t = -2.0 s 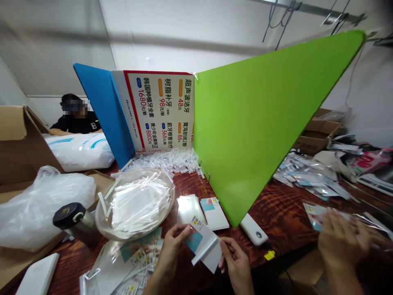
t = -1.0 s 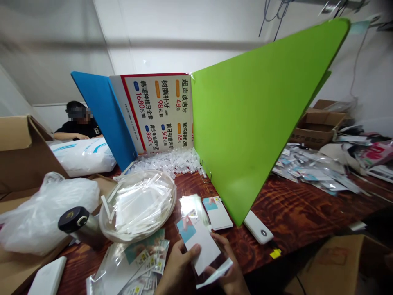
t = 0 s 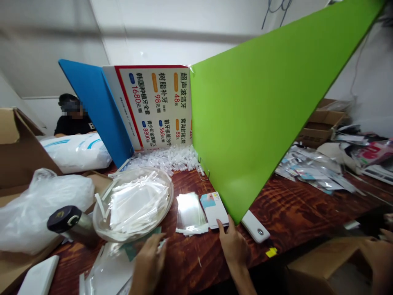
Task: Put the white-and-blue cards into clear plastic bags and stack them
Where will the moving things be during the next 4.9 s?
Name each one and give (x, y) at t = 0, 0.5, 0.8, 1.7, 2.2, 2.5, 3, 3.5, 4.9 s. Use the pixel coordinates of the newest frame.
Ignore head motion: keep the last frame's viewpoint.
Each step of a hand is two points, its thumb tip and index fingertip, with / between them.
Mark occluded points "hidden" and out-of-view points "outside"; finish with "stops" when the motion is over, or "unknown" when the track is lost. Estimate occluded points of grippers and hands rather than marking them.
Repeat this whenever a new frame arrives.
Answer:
white-and-blue card: (214, 209) (218, 219) (219, 253) (204, 247) (195, 230) (189, 235) (185, 240) (127, 268) (132, 260)
clear plastic bag: (190, 212) (190, 213) (188, 214) (186, 224) (194, 233) (190, 240) (188, 245) (125, 271) (129, 262)
white-and-blue card: hidden hidden (214, 211) (214, 211) (214, 211) (214, 211) (214, 211) (214, 211) (207, 268)
left hand: (164, 242)/(164, 232) (180, 215)/(181, 215) (182, 216)/(182, 215) (189, 226)/(193, 226) (199, 237)/(206, 242) (197, 249)/(204, 245) (193, 253)/(199, 252) (110, 281)/(113, 268) (181, 220)/(183, 220)
right hand: (221, 220)/(229, 216) (232, 225)/(230, 225) (233, 245)/(231, 245) (218, 241)/(216, 240) (209, 250)/(212, 228) (208, 256)/(207, 236) (198, 262)/(201, 241) (221, 223)/(228, 218) (217, 249)/(215, 255)

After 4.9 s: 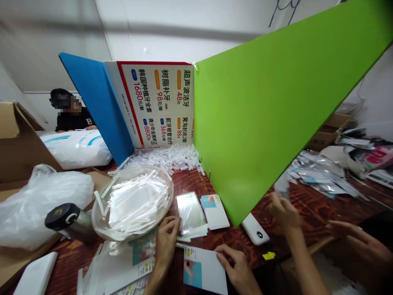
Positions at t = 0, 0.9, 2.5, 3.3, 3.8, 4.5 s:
white-and-blue card: (205, 270) (200, 244) (132, 267) (123, 259) stops
clear plastic bag: (189, 220) (188, 222) (129, 271) (120, 261) stops
white-and-blue card: (214, 211) (214, 211) (214, 211) (215, 220) (208, 260) (209, 256)
clear plastic bag: hidden hidden (190, 217) (188, 216) (189, 223) (188, 227)
left hand: (180, 220)/(182, 220) (186, 226)/(191, 225) (100, 285)/(101, 279) (184, 229)/(182, 221) (188, 225)/(190, 229) (187, 229)/(188, 236)
right hand: (215, 250)/(213, 257) (216, 241)/(214, 239) (221, 223)/(228, 219) (230, 237)/(232, 238) (223, 249)/(221, 251) (222, 246)/(219, 248)

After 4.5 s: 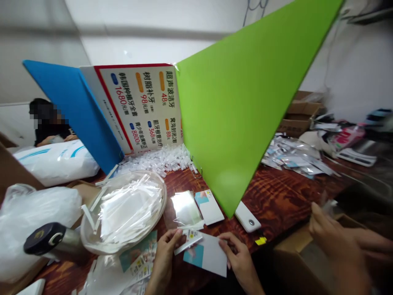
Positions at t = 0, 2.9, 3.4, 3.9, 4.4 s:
white-and-blue card: (206, 252) (120, 268) stops
clear plastic bag: (184, 227) (117, 270) stops
white-and-blue card: (209, 206) hidden (207, 209) (200, 220) (190, 235)
clear plastic bag: hidden (187, 213) (185, 212) (185, 213) (180, 219)

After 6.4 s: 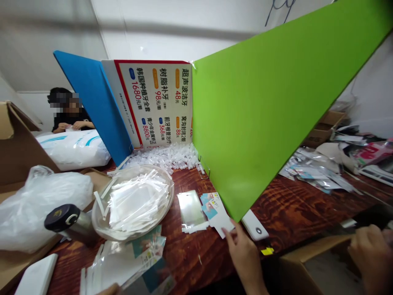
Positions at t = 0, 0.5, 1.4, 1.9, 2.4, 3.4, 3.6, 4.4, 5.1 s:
white-and-blue card: (219, 216) (217, 217) (205, 256) (206, 255) (230, 252) (193, 247) (188, 269) (208, 265) (190, 246)
clear plastic bag: (191, 210) (191, 210) (183, 216) (182, 218) (183, 219) (185, 238) (179, 247) (183, 255) (189, 246)
right hand: (221, 229)/(224, 221) (223, 226)/(231, 227) (215, 242)/(213, 245) (215, 243)/(214, 245) (242, 239)/(234, 240) (190, 262)/(178, 252) (205, 267)/(198, 266) (218, 247)/(216, 247) (211, 245)/(205, 236)

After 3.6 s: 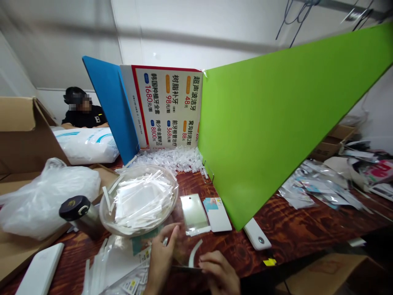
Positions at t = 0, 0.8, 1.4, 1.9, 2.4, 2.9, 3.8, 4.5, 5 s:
white-and-blue card: (190, 270) (210, 269) (192, 247) (181, 254) (134, 286) (128, 259) (114, 260) stops
clear plastic bag: (182, 247) (185, 256) (191, 248) (184, 258) (132, 291) (126, 263) (111, 263) stops
white-and-blue card: (217, 214) (217, 214) (217, 214) (217, 214) (217, 214) (217, 215) (220, 214) (205, 252) (205, 250)
clear plastic bag: hidden hidden hidden hidden (194, 213) (194, 213) (194, 216) (189, 228) (194, 239)
left hand: (180, 225)/(182, 225) (178, 230)/(182, 233) (186, 236)/(188, 236) (183, 249)/(184, 237) (135, 283)/(138, 262) (134, 250)/(139, 241) (188, 217)/(187, 219) (186, 221)/(186, 225) (190, 226)/(192, 235)
right hand: (208, 268)/(201, 266) (221, 250)/(218, 251) (214, 248)/(207, 239) (200, 272)/(203, 249) (208, 262)/(205, 247) (222, 224)/(228, 225) (230, 223)/(233, 225) (222, 255)/(223, 250) (223, 254)/(223, 245)

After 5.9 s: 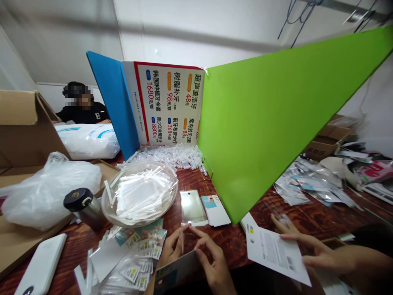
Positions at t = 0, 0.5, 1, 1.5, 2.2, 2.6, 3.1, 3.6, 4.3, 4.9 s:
white-and-blue card: (178, 271) (202, 281) (219, 275) (191, 263) (202, 273) (199, 268) (190, 243) (173, 243) (156, 249) (123, 244)
clear plastic bag: (187, 245) (184, 232) (188, 236) (174, 266) (174, 246) (176, 238) (180, 234) (176, 247) (161, 256) (120, 247)
left hand: (186, 235)/(190, 227) (175, 224)/(176, 233) (178, 227)/(179, 231) (165, 239)/(174, 232) (172, 232)/(169, 230) (172, 227)/(167, 227) (177, 232)/(172, 232) (180, 250)/(176, 237) (165, 258)/(168, 252) (118, 245)/(122, 238)
right hand: (198, 248)/(195, 252) (212, 259)/(215, 267) (253, 215)/(250, 222) (211, 234)/(211, 240) (216, 254)/(218, 262) (213, 246)/(214, 253) (217, 229)/(214, 216) (215, 232)/(209, 225) (174, 262)/(170, 247) (221, 221)/(229, 223)

